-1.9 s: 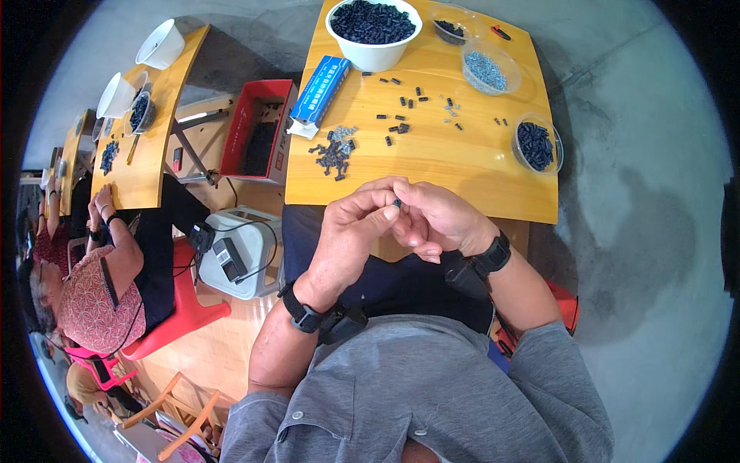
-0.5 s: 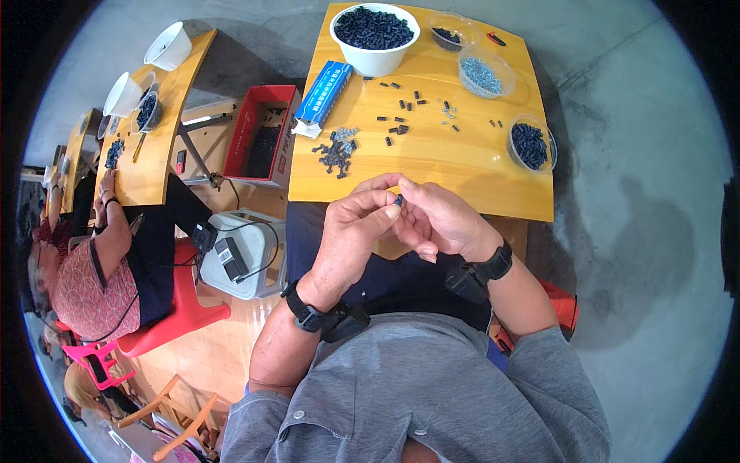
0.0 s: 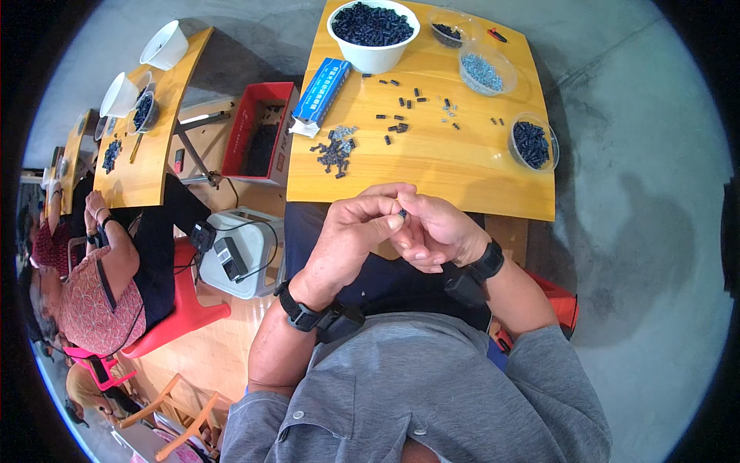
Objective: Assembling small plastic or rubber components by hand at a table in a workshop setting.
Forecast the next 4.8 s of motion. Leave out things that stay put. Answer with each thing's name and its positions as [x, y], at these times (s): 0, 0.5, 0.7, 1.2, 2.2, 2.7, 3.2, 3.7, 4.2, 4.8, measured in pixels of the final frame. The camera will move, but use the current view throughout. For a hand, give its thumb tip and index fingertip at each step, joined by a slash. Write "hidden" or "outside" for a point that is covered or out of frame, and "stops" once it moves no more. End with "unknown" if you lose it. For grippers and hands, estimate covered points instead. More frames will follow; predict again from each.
black plastic sleeve: [401, 128] [401, 128] [401, 128] [401, 128] [401, 129] [405, 152] [397, 164] [385, 176] stops
left hand: [397, 220]/[408, 220] [389, 225]/[403, 216] [404, 219]/[417, 206] [387, 199]/[387, 193] [379, 181]/[383, 177] [392, 171]/[391, 155] [395, 178]/[399, 171] [382, 184]/[388, 185] [382, 183]/[385, 187] [381, 182]/[383, 181]
right hand: [402, 188]/[411, 242] [387, 200]/[403, 237] [406, 194]/[418, 229] [525, 138]/[534, 148] [406, 135]/[405, 130] [411, 155]/[402, 155] [404, 169]/[402, 174] [457, 132]/[455, 127] [448, 127]/[445, 126] [446, 127]/[444, 124]

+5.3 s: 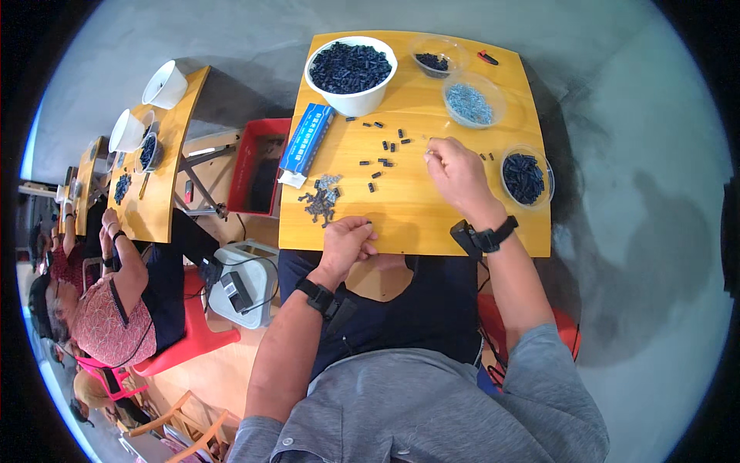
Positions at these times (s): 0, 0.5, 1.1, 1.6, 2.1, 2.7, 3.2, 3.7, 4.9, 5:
black plastic sleeve: [369, 222] [370, 223] [372, 225] [374, 226] [378, 225] [361, 224] [354, 237] [357, 248] [353, 267] [351, 268]
tiny metal spring: hidden hidden hidden hidden hidden [384, 209] [354, 237] [355, 252] [348, 277] [347, 278]
left hand: [368, 226]/[371, 225] [370, 228]/[371, 224] [370, 229]/[374, 226] [373, 231]/[375, 227] [379, 230]/[380, 226] [358, 233]/[363, 221] [349, 247]/[356, 237] [354, 255]/[359, 249] [349, 274]/[358, 269] [348, 274]/[357, 269]
right hand: [433, 155]/[434, 152] [440, 168]/[439, 160] [451, 138]/[450, 135] [449, 136]/[453, 139] [456, 137]/[456, 137] [394, 207]/[390, 208] [368, 233]/[354, 234] [370, 246]/[357, 248] [361, 277]/[356, 275] [358, 278]/[353, 275]

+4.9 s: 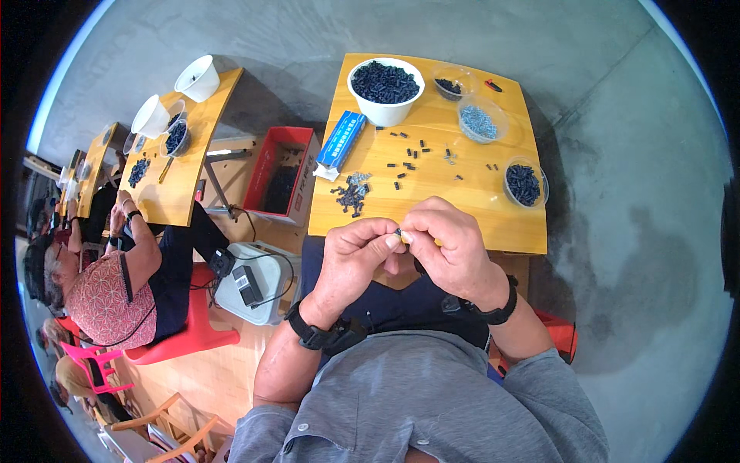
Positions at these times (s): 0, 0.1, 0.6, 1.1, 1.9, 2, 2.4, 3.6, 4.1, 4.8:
black plastic sleeve: [398, 231] [397, 232] [393, 226] [396, 220] [390, 217] [392, 217] [393, 219] [396, 242] [400, 229] [394, 232]
thin black plastic pin: [459, 177] [459, 177] [459, 177] [459, 177] [459, 177] [459, 177] [459, 177] [459, 178] [444, 188] [408, 214]
tiny metal spring: [401, 231] [400, 231] [395, 225] [398, 218] [391, 216] [393, 216] [393, 217] hidden hidden hidden
left hand: [395, 237]/[402, 233] [394, 237]/[402, 233] [389, 232]/[397, 228] [389, 226]/[398, 221] [387, 224]/[394, 217] [387, 220]/[395, 219] [390, 223]/[397, 224] [392, 246]/[396, 244] [396, 234]/[400, 233] [388, 239]/[395, 233]
right hand: [411, 233]/[409, 228] [409, 233]/[407, 228] [406, 227]/[405, 221] [409, 221]/[410, 215] [400, 220]/[400, 216] [402, 220]/[404, 217] [405, 221]/[401, 216] [468, 183]/[464, 176] [469, 179]/[468, 175] [416, 215]/[411, 210]

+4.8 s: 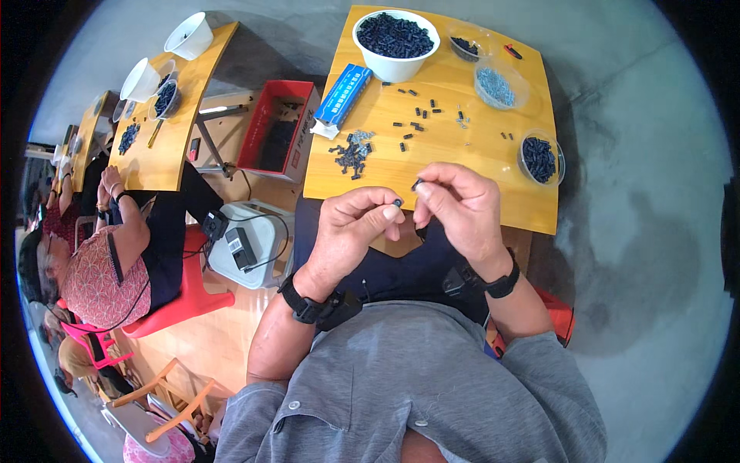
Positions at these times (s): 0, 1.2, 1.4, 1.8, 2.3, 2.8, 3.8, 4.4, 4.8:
black plastic sleeve: [398, 203] [397, 202] [401, 205] [406, 214] [411, 211] [409, 201] hidden hidden hidden
thin black plastic pin: [416, 184] [401, 199] [403, 204] [408, 213] [413, 208] [411, 196] hidden hidden hidden
left hand: [391, 210]/[399, 204] [392, 205]/[403, 204] [394, 208]/[404, 206] [404, 221]/[410, 220] [408, 219]/[415, 217] [403, 210]/[408, 209] [408, 230]/[423, 220] [431, 231]/[443, 214] [394, 207]/[396, 199]
right hand: [424, 185]/[419, 179] [409, 198]/[406, 192] [410, 202]/[408, 194] [416, 213]/[412, 205] [421, 214]/[418, 208] [434, 179]/[414, 223] [397, 203]/[419, 239] [442, 195]/[431, 230] [540, 155]/[549, 165]

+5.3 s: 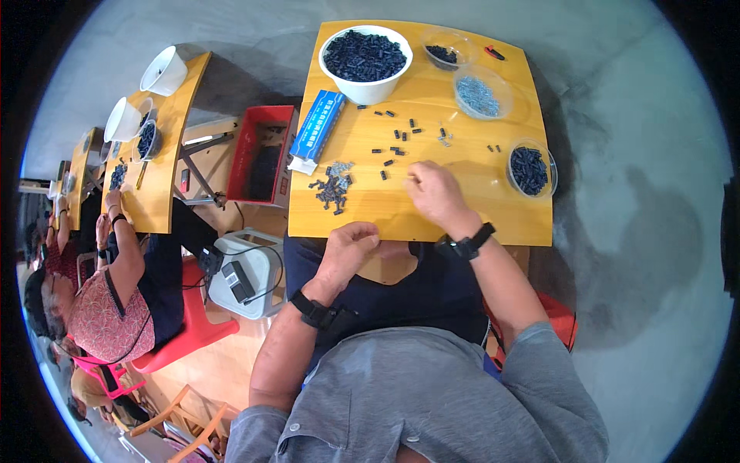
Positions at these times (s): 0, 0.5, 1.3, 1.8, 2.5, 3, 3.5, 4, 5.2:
black plastic sleeve: [384, 175] [381, 174] [382, 229] [383, 249] [383, 248] [372, 239] [373, 247] [375, 245] [375, 239]
tiny metal spring: hidden hidden hidden hidden hidden [413, 193] [382, 233] stops
left hand: [376, 238]/[377, 232] [369, 241]/[371, 234] [371, 230]/[377, 223] [377, 252]/[382, 248] [378, 249]/[384, 252] [369, 239]/[378, 240] [370, 248]/[378, 242] [372, 247]/[381, 239] [375, 243]/[382, 236]
right hand: [409, 180]/[414, 176] [385, 178]/[389, 174] [393, 225]/[385, 225] [419, 204]/[415, 204] [451, 165]/[451, 161] [418, 193]/[413, 195] [389, 230]/[382, 231] [388, 233]/[380, 236] [388, 237]/[386, 233]

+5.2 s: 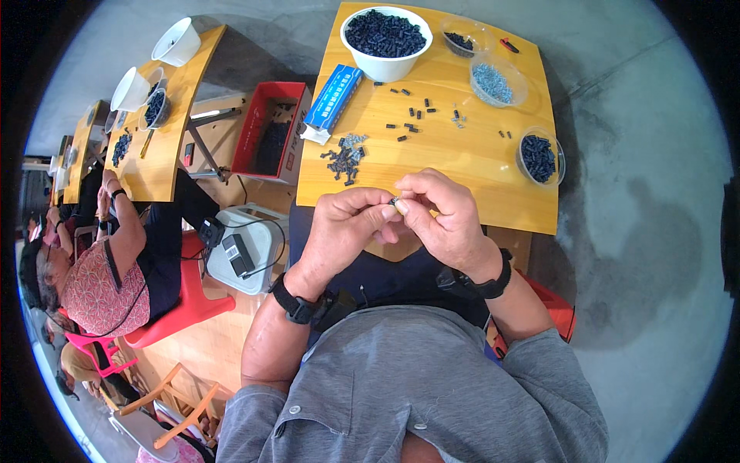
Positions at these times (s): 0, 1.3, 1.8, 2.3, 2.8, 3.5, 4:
black plastic sleeve: [393, 203] [394, 218] [388, 222] [385, 220] [387, 219] [384, 203] [387, 212]
thin black plastic pin: [502, 133] [502, 133] hidden hidden hidden [432, 161] [392, 205]
left hand: [390, 209]/[397, 203] [392, 224]/[397, 225] [387, 225]/[391, 229] [383, 224]/[386, 226] [384, 223]/[389, 223] [380, 210]/[386, 205] [384, 218]/[391, 212]
right hand: [405, 203]/[404, 197] [478, 155]/[478, 146] [495, 141]/[498, 135] [494, 138]/[496, 134] [494, 138]/[492, 135] [439, 160]/[433, 160] [403, 206]/[395, 199]

